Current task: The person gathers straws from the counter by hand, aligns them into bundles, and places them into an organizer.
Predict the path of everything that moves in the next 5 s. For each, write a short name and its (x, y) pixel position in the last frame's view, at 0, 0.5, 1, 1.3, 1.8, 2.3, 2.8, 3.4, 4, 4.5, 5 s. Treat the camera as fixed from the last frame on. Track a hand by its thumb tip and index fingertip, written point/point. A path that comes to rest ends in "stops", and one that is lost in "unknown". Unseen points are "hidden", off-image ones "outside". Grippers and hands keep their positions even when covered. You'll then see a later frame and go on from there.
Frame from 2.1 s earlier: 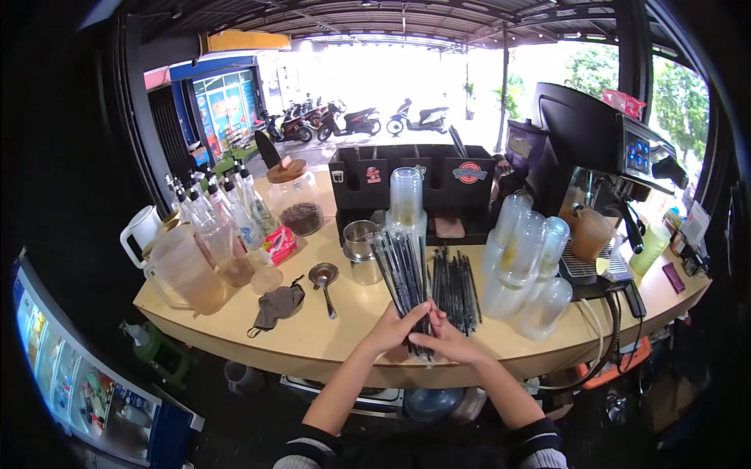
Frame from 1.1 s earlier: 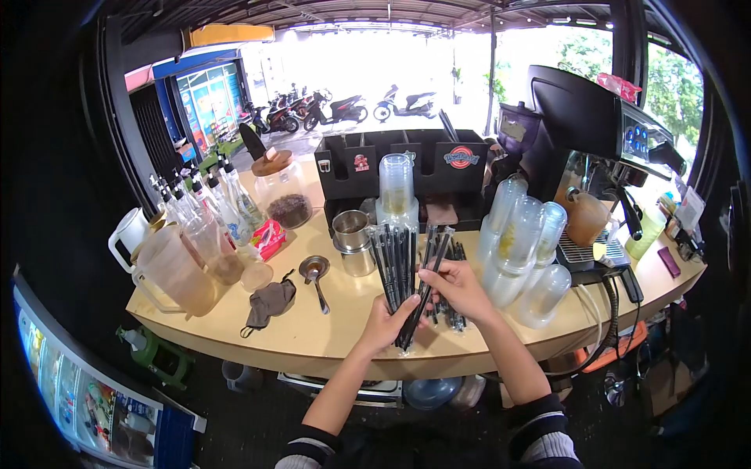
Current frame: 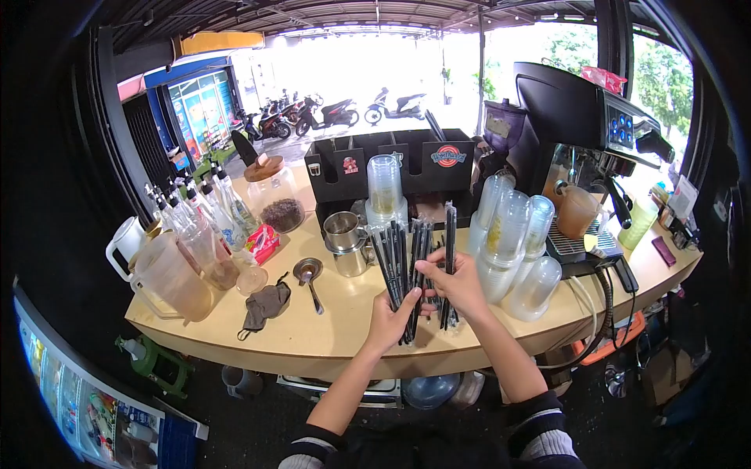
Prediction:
bundle of black wrapped straws: (410, 277) (411, 275) (396, 272) (377, 267) (391, 265) (391, 271) (402, 273) (415, 270) (388, 270) (413, 276) (449, 273)
left hand: (416, 289)/(424, 288) (419, 291)/(426, 290) (408, 281)/(417, 285) (389, 265)/(403, 265) (407, 273)/(419, 269) (399, 278)/(412, 279) (412, 281)/(423, 282) (420, 286)/(429, 281) (397, 265)/(407, 265) (421, 289)/(430, 290) (410, 279)/(416, 284)
right hand: (422, 263)/(427, 266) (443, 243)/(440, 246) (445, 242)/(447, 241) (428, 277)/(430, 265) (428, 266)/(428, 257) (442, 240)/(438, 257) (430, 248)/(433, 254) (424, 254)/(428, 253) (434, 286)/(424, 270) (440, 257)/(434, 254) (454, 238)/(447, 251)

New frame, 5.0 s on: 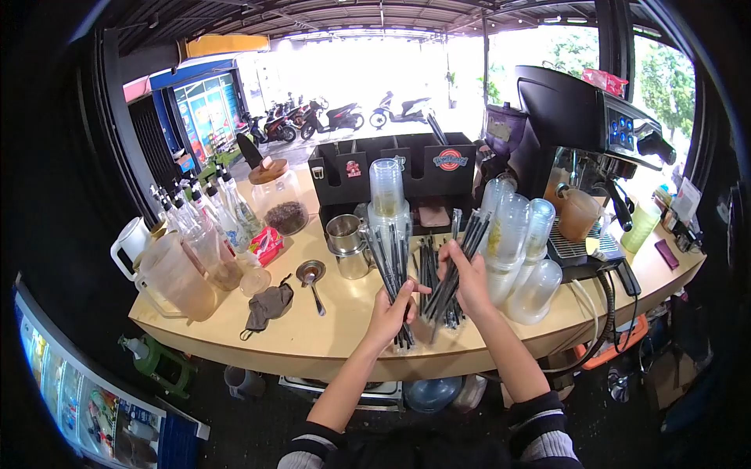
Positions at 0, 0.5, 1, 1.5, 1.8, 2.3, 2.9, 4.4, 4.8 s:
bundle of black wrapped straws: (448, 276) (454, 268) (443, 271) (464, 271) (468, 271) (456, 268) (459, 271) (453, 258) (456, 257)
left hand: (410, 281)/(416, 286) (416, 283)/(429, 282) (421, 283)/(433, 284) (415, 278)/(423, 276) (419, 281)/(430, 279) (421, 286)/(430, 287) (412, 287)/(432, 289) (425, 280)/(437, 286) (407, 275)/(420, 288)
right hand: (453, 240)/(446, 253) (437, 250)/(437, 258) (424, 268)/(427, 266) (476, 235)/(467, 246) (452, 250)/(454, 252) (430, 262)/(437, 260) (435, 259)/(436, 253) (437, 242)/(436, 249) (439, 240)/(439, 241)

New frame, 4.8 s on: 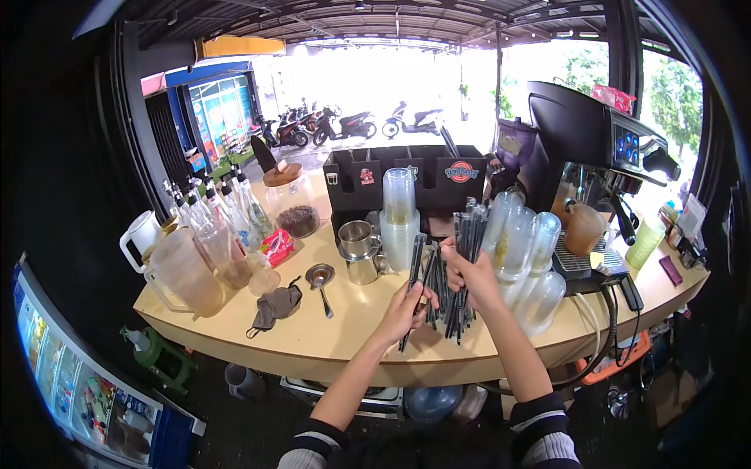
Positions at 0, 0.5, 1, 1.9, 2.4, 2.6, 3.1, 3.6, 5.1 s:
bundle of black wrapped straws: (465, 265) (475, 263) (423, 319) (419, 276) (399, 275) (387, 281) (388, 288) (436, 257) (462, 129)
left hand: (416, 281)/(429, 294) (424, 295)/(425, 311) (398, 253)/(413, 261) (427, 310)/(418, 277) (409, 295)/(402, 301) (400, 287)/(397, 289) (394, 291)/(395, 290) (452, 258)/(444, 235) (429, 165)/(416, 155)
right hand: (449, 248)/(449, 249) (459, 238)/(463, 244) (420, 319)/(416, 298) (395, 265)/(402, 276) (368, 238)/(377, 211) (356, 251)/(355, 243) (350, 255)/(354, 250) (408, 215)/(411, 211) (443, 93)/(445, 97)

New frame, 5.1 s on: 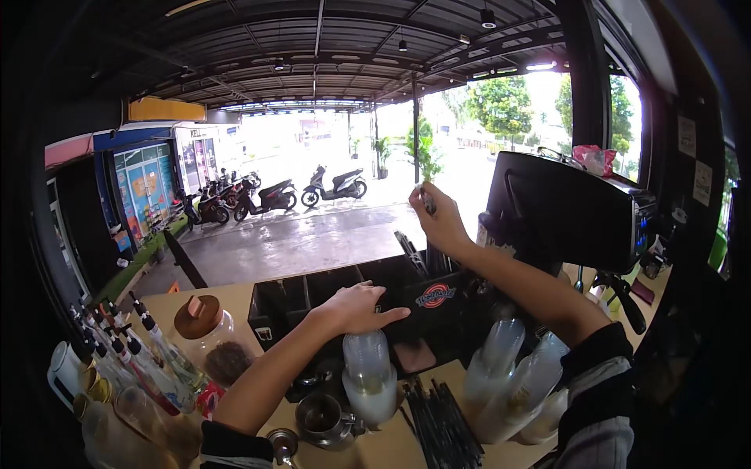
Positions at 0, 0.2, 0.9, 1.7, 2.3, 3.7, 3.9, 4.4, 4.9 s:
bundle of black wrapped straws: (435, 240) (435, 250) (408, 242) (417, 254) stops
left hand: (406, 314)/(376, 287) (405, 314)/(377, 289) (404, 300)/(377, 290) (407, 276)/(384, 240) (435, 442)/(422, 412) (422, 436)/(414, 426) (421, 435)/(413, 425) (415, 437)/(407, 424) (399, 439)/(393, 426)
right hand: (414, 198)/(416, 202) (415, 216)/(419, 217) (387, 260)/(405, 207) (421, 273)/(438, 198) (465, 440)/(462, 411) (449, 424)/(443, 398) (449, 419)/(443, 388) (442, 410)/(449, 366) (423, 440)/(427, 424)

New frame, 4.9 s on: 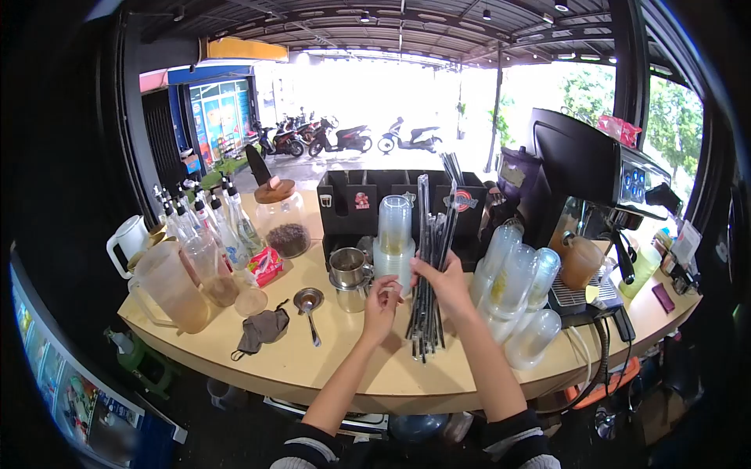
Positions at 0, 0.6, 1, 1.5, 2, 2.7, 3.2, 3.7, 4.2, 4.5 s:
bundle of black wrapped straws: (432, 258) (372, 291) (355, 280) (346, 296) (359, 325) (331, 288) (337, 287) (351, 289) (352, 286) (368, 289)
left hand: (399, 290)/(398, 280) (395, 293)/(387, 283) (367, 267)/(372, 265) (363, 292)/(366, 298) (379, 324)/(379, 331) (324, 302)/(335, 299) (330, 303)/(341, 302) (343, 301)/(355, 298) (347, 302)/(355, 299) (366, 307)/(372, 306)
right hand: (411, 262)/(418, 256) (361, 327)/(361, 310) (358, 333)/(359, 323) (378, 310)/(382, 286) (347, 285)/(347, 254) (313, 325)/(322, 300) (334, 288)/(339, 286) (353, 273)/(351, 277) (353, 283)/(353, 292) (368, 286)/(368, 291)

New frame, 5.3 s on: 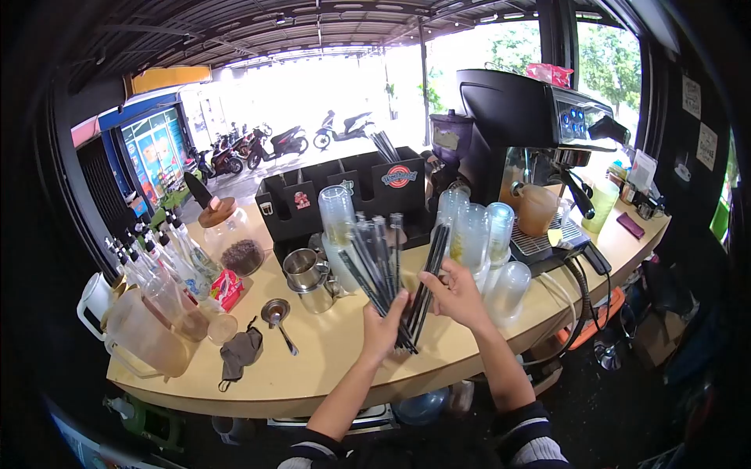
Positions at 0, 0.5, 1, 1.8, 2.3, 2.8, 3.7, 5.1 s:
bundle of black wrapped straws: (392, 284) (380, 285) (390, 287) (388, 292) (394, 296) (399, 294) (378, 294) (388, 299)
left hand: (403, 295)/(408, 292) (387, 283)/(399, 285) (402, 294)/(407, 293) (397, 302)/(405, 301) (405, 306)/(411, 303) (411, 307)/(413, 306) (391, 296)/(398, 292) (394, 298)/(405, 293)
right hand: (422, 279)/(420, 276) (409, 316)/(394, 300) (427, 276)/(424, 272) (436, 261)/(427, 273) (411, 278)/(420, 277) (412, 282)/(420, 281) (449, 248)/(441, 267) (449, 253)/(447, 258)

